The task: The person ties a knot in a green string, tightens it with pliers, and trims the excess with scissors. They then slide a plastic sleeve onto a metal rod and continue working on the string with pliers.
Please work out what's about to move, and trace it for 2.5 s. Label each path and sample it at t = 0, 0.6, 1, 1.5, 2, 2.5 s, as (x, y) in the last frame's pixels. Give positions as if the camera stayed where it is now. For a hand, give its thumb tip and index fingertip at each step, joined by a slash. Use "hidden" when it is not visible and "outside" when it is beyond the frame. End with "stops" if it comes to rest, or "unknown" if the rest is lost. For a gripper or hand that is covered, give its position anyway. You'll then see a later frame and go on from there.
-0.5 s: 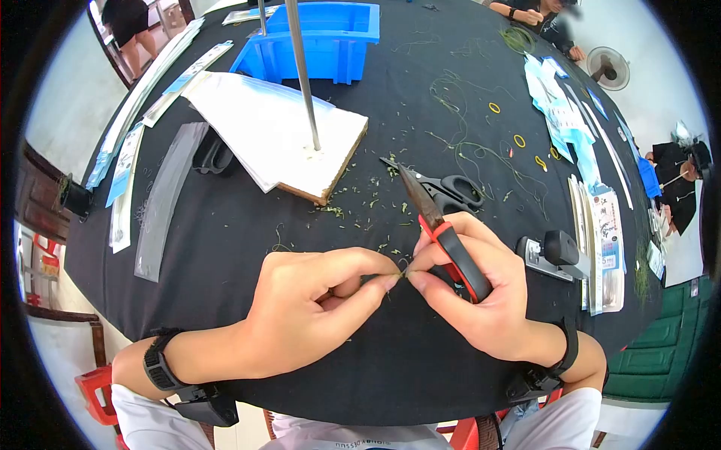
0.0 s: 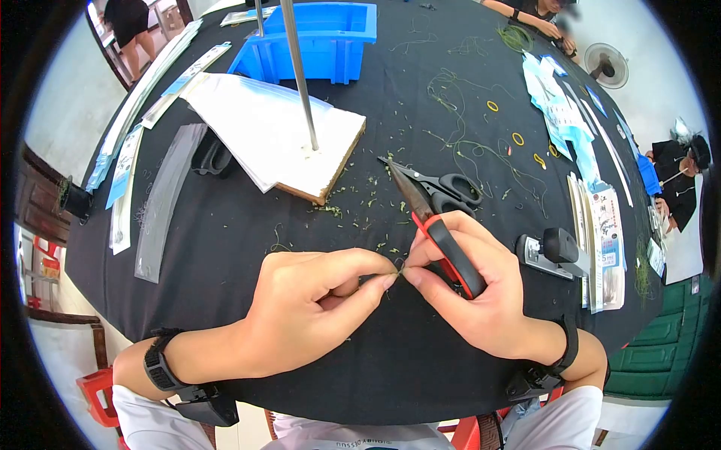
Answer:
red and black pliers: (435, 228) (423, 228) (419, 230) (417, 239) (424, 245) (422, 245)
short green string: (399, 272) (360, 219) (354, 216) (361, 220) (366, 226) (365, 227)
left hand: (381, 280)/(387, 269) (345, 220)/(353, 224) (343, 218)/(353, 227) unknown
right hand: (414, 276)/(416, 263) (418, 269)/(418, 227) (423, 270)/(417, 222) (419, 275)/(422, 244) (410, 281)/(425, 258) (410, 280)/(421, 257)

